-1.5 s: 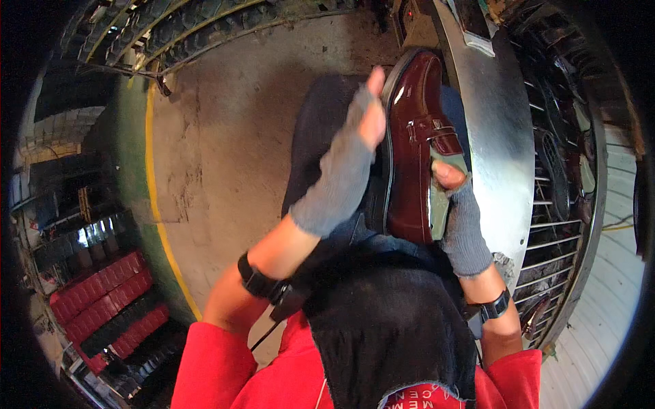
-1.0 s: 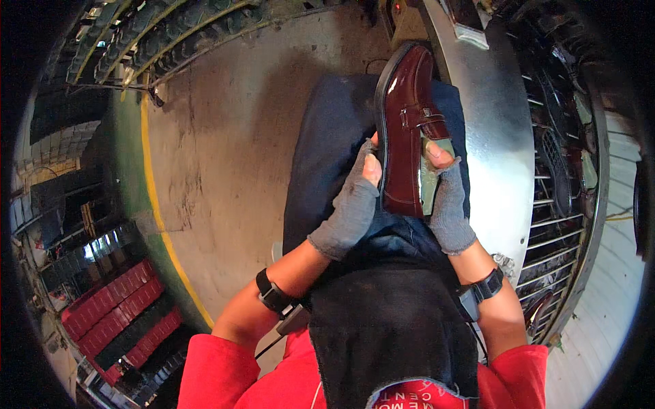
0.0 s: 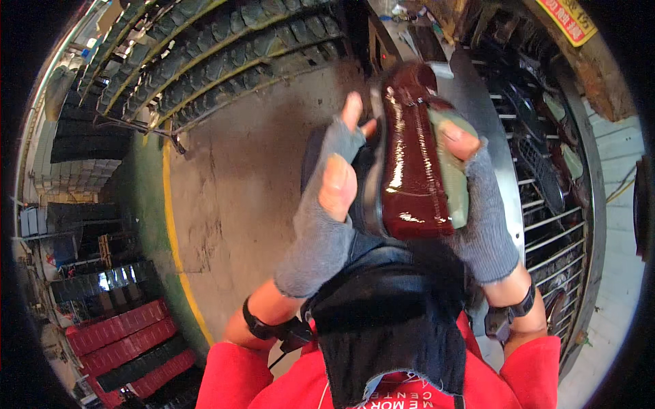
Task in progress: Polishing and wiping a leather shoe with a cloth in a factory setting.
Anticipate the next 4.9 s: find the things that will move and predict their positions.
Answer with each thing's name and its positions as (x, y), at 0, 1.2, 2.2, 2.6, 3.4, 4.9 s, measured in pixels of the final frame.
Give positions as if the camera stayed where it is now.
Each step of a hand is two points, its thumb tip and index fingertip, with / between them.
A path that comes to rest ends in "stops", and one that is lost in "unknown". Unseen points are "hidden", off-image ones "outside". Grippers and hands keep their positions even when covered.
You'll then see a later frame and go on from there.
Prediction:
burgundy loafer with black sole: (414, 158) (548, 274) hidden hidden (550, 287) (550, 287)
burgundy loafer upper on green last: (571, 172) (571, 172) (567, 191) (562, 204) (413, 211) (407, 197)
black rubber sole: (540, 174) (540, 174) (386, 196) (409, 200) (401, 204) hidden
left hand: (343, 166)/(352, 110) (393, 189)/(400, 187) (390, 200)/(394, 203) (406, 203)/(410, 199) (380, 155)/(416, 126) unknown
right hand: (456, 126)/(402, 123) (544, 267)/(561, 245) (580, 184)/(564, 186) (577, 190)/(565, 183) (452, 210)/(405, 211) (444, 185)/(408, 185)

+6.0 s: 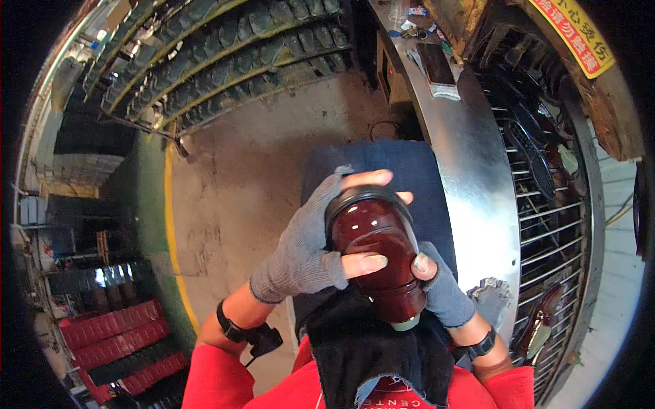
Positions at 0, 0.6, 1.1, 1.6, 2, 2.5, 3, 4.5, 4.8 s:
burgundy loafer upper on green last: (379, 256) (411, 264) (433, 242) (422, 286) (412, 326) (409, 291) (394, 207) (377, 268) (383, 251)
black rubber sole: (363, 202) (393, 231) (409, 223) (390, 274) (380, 322) (373, 293) (433, 226) (371, 193) (357, 187)
left hand: (382, 272)/(378, 173) (274, 313)/(360, 218) (408, 210)/(416, 191) (391, 309)/(404, 238) (384, 255)/(392, 282) (368, 222)/(385, 244) (368, 155)/(403, 171) (350, 260)/(352, 211) (394, 236)/(366, 152)
right hand: (422, 252)/(378, 254) (510, 223)/(482, 209) (422, 269)/(437, 203) (397, 329)/(419, 245) (391, 357)/(414, 293) (386, 322)/(399, 257) (332, 379)/(354, 327) (375, 263)/(377, 172) (418, 253)/(365, 233)

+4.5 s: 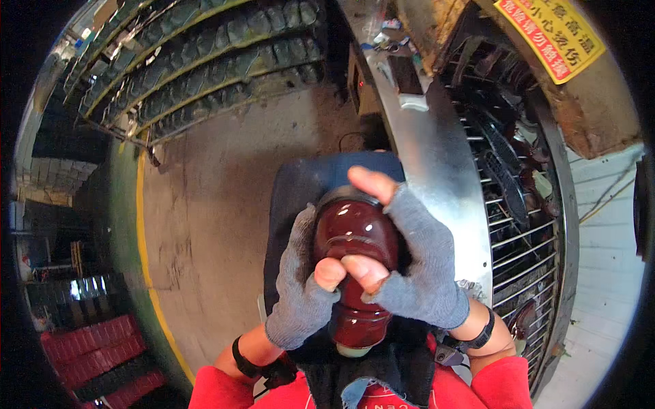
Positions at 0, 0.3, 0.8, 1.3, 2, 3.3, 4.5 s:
burgundy loafer upper on green last: (356, 268) (356, 254) (359, 266) (359, 240) (461, 212) hidden (517, 327)
black rubber sole: (350, 196) (336, 192) (344, 270) (346, 269) (435, 216) hidden hidden
burgundy loafer upper on green last: (539, 189) (539, 189) (539, 189) (539, 189) (539, 189) (539, 189) (375, 251)
black rubber sole: (509, 186) (509, 186) (509, 186) (509, 186) (509, 186) (451, 208) (387, 197)
left hand: (330, 261)/(329, 215) (372, 236)/(346, 157) (366, 137)/(389, 165) (361, 200)/(343, 157) (368, 210)/(389, 219) (378, 210)/(386, 201) (364, 190)/(385, 168)
right hand: (355, 262)/(357, 175) (395, 254)/(342, 238) (425, 215)/(366, 212) (391, 252)/(378, 236) (470, 225)/(441, 212) (507, 190)/(510, 180) (426, 245)/(382, 238)

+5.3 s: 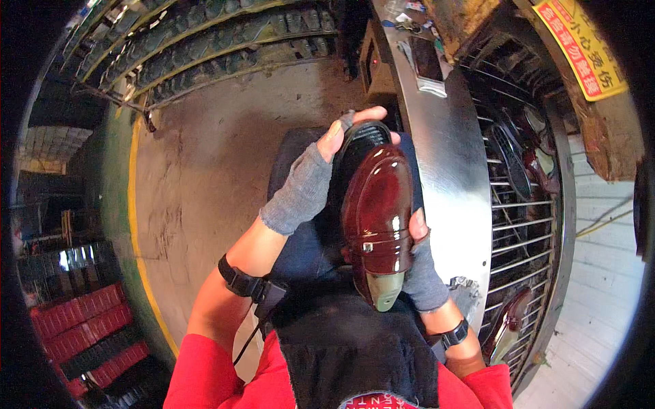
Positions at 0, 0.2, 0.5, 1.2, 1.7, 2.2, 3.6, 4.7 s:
burgundy loafer upper on green last: (379, 225) (379, 224) (380, 224) (374, 235) (337, 248) (421, 226) (393, 294) (370, 262)
black rubber sole: (356, 169) (349, 178) (349, 182) (351, 183) (318, 196) (393, 206) (358, 293) (332, 299)
left hand: (335, 120)/(376, 109) (343, 123)/(392, 125) (351, 125)/(401, 130) (382, 246)/(388, 157) (320, 289)/(307, 156) (404, 217)/(394, 155) (379, 236)/(382, 251) (322, 159)/(323, 141)
right hand: (423, 208)/(371, 207) (415, 212)/(373, 208) (419, 210)/(374, 206) (410, 227)/(360, 228) (390, 256)/(361, 235) (421, 243)/(419, 189) (368, 332)/(395, 261) (377, 301)/(345, 228)

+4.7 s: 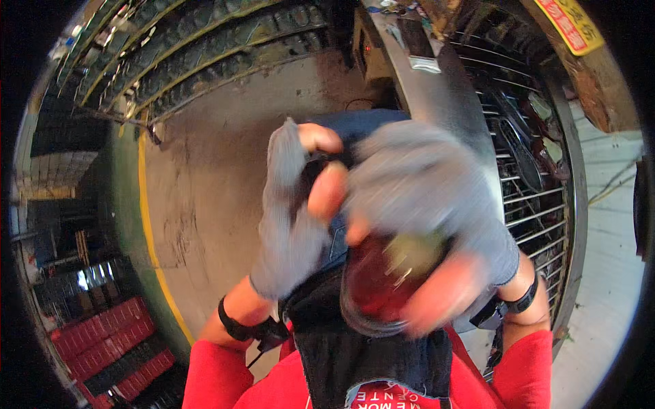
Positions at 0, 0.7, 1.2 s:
burgundy loafer upper on green last: (389, 261) (349, 219) (353, 228)
black rubber sole: (353, 297) (383, 201) (381, 185)
left hand: (335, 163)/(335, 144) (297, 156)/(354, 166) (293, 193)/(346, 175)
right hand: (396, 303)/(363, 231) (388, 245)/(392, 241) (359, 248)/(392, 162)

